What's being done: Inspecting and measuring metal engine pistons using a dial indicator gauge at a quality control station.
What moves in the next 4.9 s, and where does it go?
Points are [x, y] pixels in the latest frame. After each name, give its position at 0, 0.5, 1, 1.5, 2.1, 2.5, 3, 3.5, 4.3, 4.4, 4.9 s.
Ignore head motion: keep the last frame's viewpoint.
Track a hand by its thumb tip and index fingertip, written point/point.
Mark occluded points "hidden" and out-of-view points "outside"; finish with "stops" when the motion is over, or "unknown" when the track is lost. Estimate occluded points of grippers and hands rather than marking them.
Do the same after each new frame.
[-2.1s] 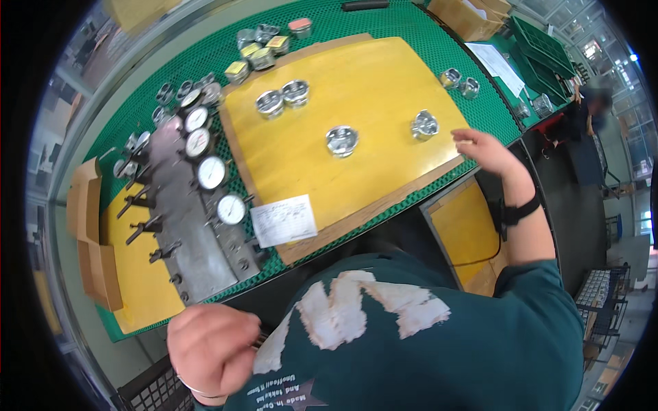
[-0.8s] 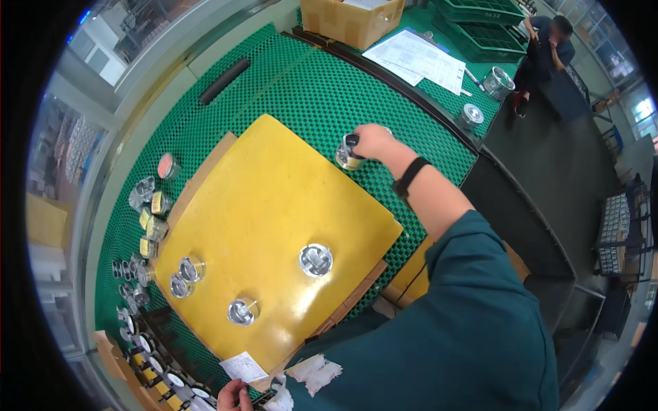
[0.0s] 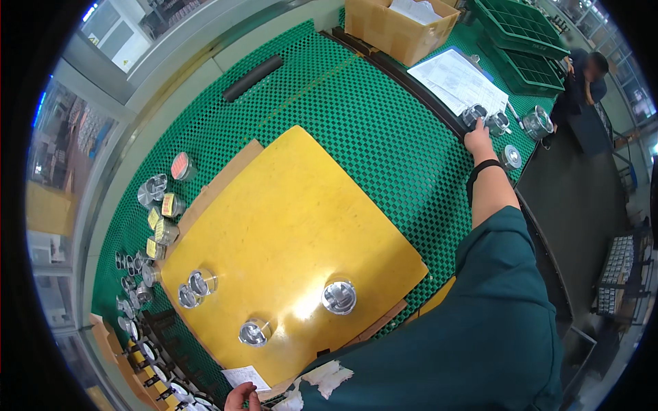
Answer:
piston with yellow note: [166, 232] [166, 232] [166, 232] [167, 229] [168, 282] stops
piston with yellow note: [173, 206] [173, 206] [173, 206] [173, 206] [173, 206] [181, 195] [188, 219] [235, 246] [227, 250] stops
piston with pink note: [183, 166] [183, 166] [183, 166] [183, 166] [183, 166] [183, 166] [183, 166] [183, 166] [178, 171] [177, 172] [172, 176]
left hand: [253, 394]/[253, 386] [274, 392]/[266, 385] [263, 362]/[242, 357] [269, 365]/[250, 358] [270, 366]/[250, 360] [272, 367]/[249, 360] [270, 367]/[249, 360] [272, 368]/[250, 360] stops
right hand: [472, 134]/[481, 118] [352, 81]/[346, 51] [166, 201]/[154, 184] [176, 237]/[169, 209] [182, 286]/[165, 263] [186, 208]/[190, 178] [192, 222]/[198, 201] [233, 240]/[253, 225] [195, 174]/[177, 151] [194, 175]/[175, 152] [190, 177]/[170, 155]

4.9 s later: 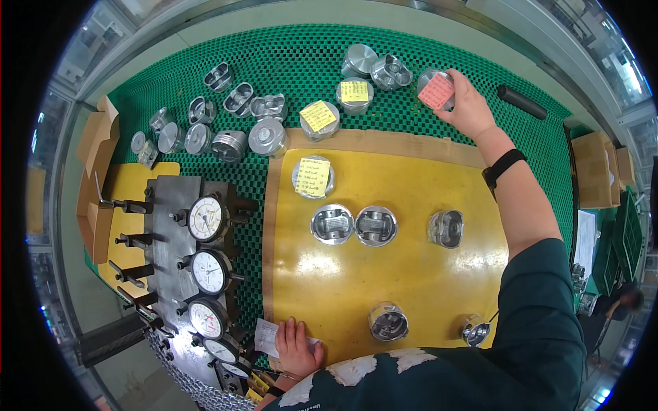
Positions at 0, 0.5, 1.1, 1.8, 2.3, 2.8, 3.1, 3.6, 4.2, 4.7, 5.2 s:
silver piston: [391, 73] [391, 73] [391, 73] [394, 84] [416, 105] [517, 173] [560, 274] [577, 290] hidden hidden hidden
silver piston: [360, 61] [360, 61] [360, 61] [360, 61] [360, 61] [360, 61] [360, 61] [360, 61] [360, 61] [373, 47] [597, 242]
left hand: [317, 344]/[300, 325] [317, 343]/[300, 325] [318, 344]/[301, 326] [319, 343]/[302, 325] [319, 342]/[302, 323] [310, 338]/[293, 317] [307, 333]/[287, 313] [300, 333]/[278, 311] [318, 344]/[302, 324] [323, 346]/[308, 326] [306, 333]/[291, 313]
right hand: [439, 110]/[448, 72] [438, 110]/[449, 71] [424, 94]/[423, 65] [420, 83]/[407, 91] [445, 103]/[431, 103] [519, 177]/[508, 171] [554, 274]/[553, 271] [568, 281]/[573, 280] [420, 90]/[419, 64] [377, 48]/[391, 34] [601, 226]/[584, 213]

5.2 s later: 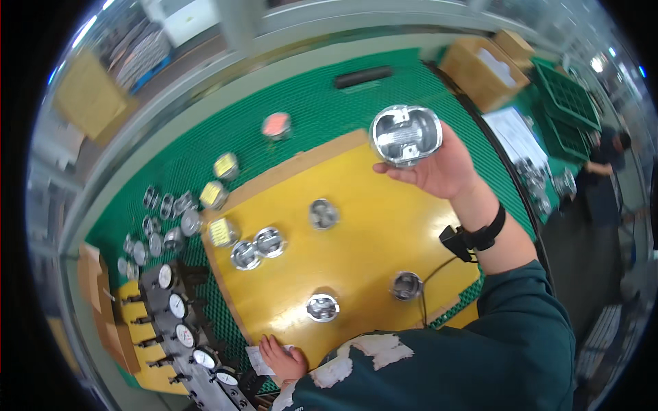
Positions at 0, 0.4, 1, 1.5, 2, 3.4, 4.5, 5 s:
silver piston: [406, 136] [500, 198] [527, 165] hidden hidden hidden hidden hidden
piston with yellow note: [214, 195] [214, 195] [214, 195] [214, 195] [214, 195] [214, 195] [350, 173] hidden
left hand: [291, 349]/[271, 337] [276, 344]/[259, 334] [275, 350]/[258, 340] [292, 348]/[269, 339] [305, 353]/[282, 341] [302, 353]/[279, 341] [304, 353]/[281, 340] [308, 356]/[286, 344]
right hand: [429, 116]/[385, 126] [505, 198]/[494, 194] [501, 164]/[499, 163] [381, 145]/[366, 131] [248, 171]/[243, 142] [266, 183]/[271, 172] [352, 145]/[351, 161] [215, 212]/[202, 189]

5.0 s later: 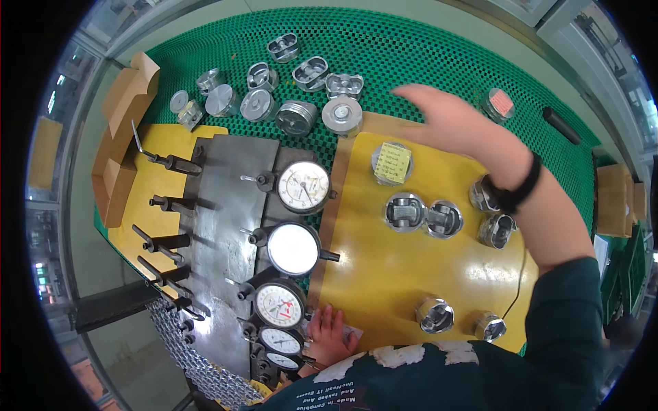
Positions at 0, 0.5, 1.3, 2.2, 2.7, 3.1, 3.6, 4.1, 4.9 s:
silver piston with round boss: [342, 115] [342, 107] [521, 274] [534, 250] [555, 228] stops
silver piston: [344, 86] [347, 81] [526, 250] [522, 232] stops
dark grey piston: [296, 118] [296, 118] [296, 118] [296, 118] [296, 118] [296, 118] [297, 113] [301, 95] [538, 303]
silver piston: [311, 74] [311, 74] [311, 74] [311, 74] [311, 74] [311, 74] [316, 71] [314, 72] [546, 275]
right hand: [405, 135]/[402, 92] [341, 125]/[357, 89] [515, 287]/[528, 248] [543, 231]/[532, 236] [544, 198]/[551, 181] [323, 114]/[321, 74] [312, 122]/[311, 95] [308, 106]/[319, 86] [531, 303]/[542, 286]

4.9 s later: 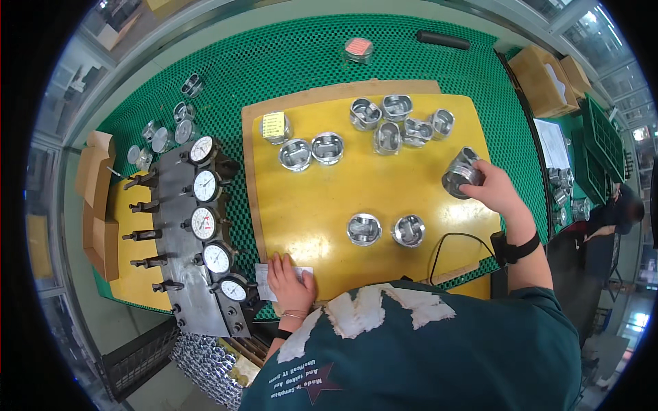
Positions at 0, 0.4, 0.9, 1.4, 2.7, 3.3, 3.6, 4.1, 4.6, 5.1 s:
dark grey piston: [460, 181] [442, 157] [479, 136] [458, 115] stops
silver piston: [466, 159] [446, 138] [443, 129] stops
silver piston: [150, 130] [150, 130] [150, 130] [150, 130] [150, 130] [150, 130] [150, 130] [150, 130] [165, 128] [140, 130]
right hand: [464, 190]/[471, 171] [440, 167]/[448, 152] [470, 141]/[482, 139] [472, 155]/[477, 143] [495, 175]/[509, 164] [387, 318]/[389, 319] [365, 310]/[367, 307] [337, 328]/[340, 329] [304, 387]/[308, 388] [288, 378]/[291, 376]

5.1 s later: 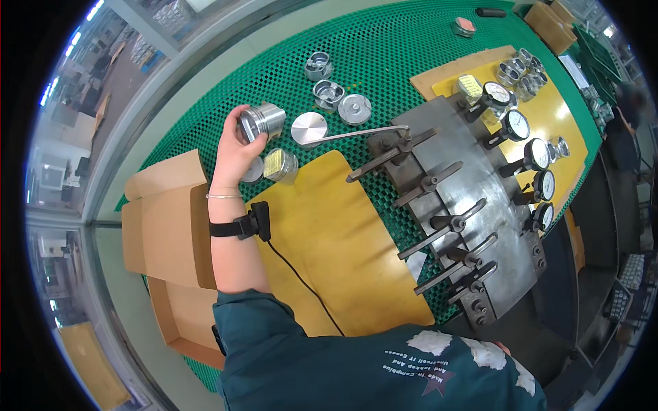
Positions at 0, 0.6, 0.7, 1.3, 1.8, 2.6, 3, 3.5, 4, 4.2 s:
silver piston: [261, 122] [262, 141] [262, 141] [262, 141] [262, 141] [262, 141] hidden hidden hidden hidden
piston with yellow note: [355, 109] [355, 109] [355, 113] hidden hidden [246, 404] [583, 380] [622, 298] [615, 262] [610, 247]
piston with yellow note: [328, 96] [328, 96] [320, 96] [281, 106] [251, 123] [79, 323] [586, 391] [618, 254] [607, 224] [609, 208]
silver piston: [319, 66] [319, 66] [319, 66] [314, 67] [296, 60] outside outside [620, 285] [610, 237] [600, 226]
left hand: [261, 134]/[247, 113] [341, 123]/[333, 88] [353, 132]/[349, 93] [329, 94]/[304, 73] [310, 72]/[291, 69] outside/[111, 391] unknown
right hand: [487, 347]/[486, 344] [490, 344]/[490, 342] [488, 344]/[489, 343] [478, 359]/[480, 357] [481, 349]/[480, 347] [501, 308]/[501, 308] [531, 287]/[529, 281] [612, 244]/[606, 236] [611, 222]/[602, 216] [613, 203]/[602, 201]

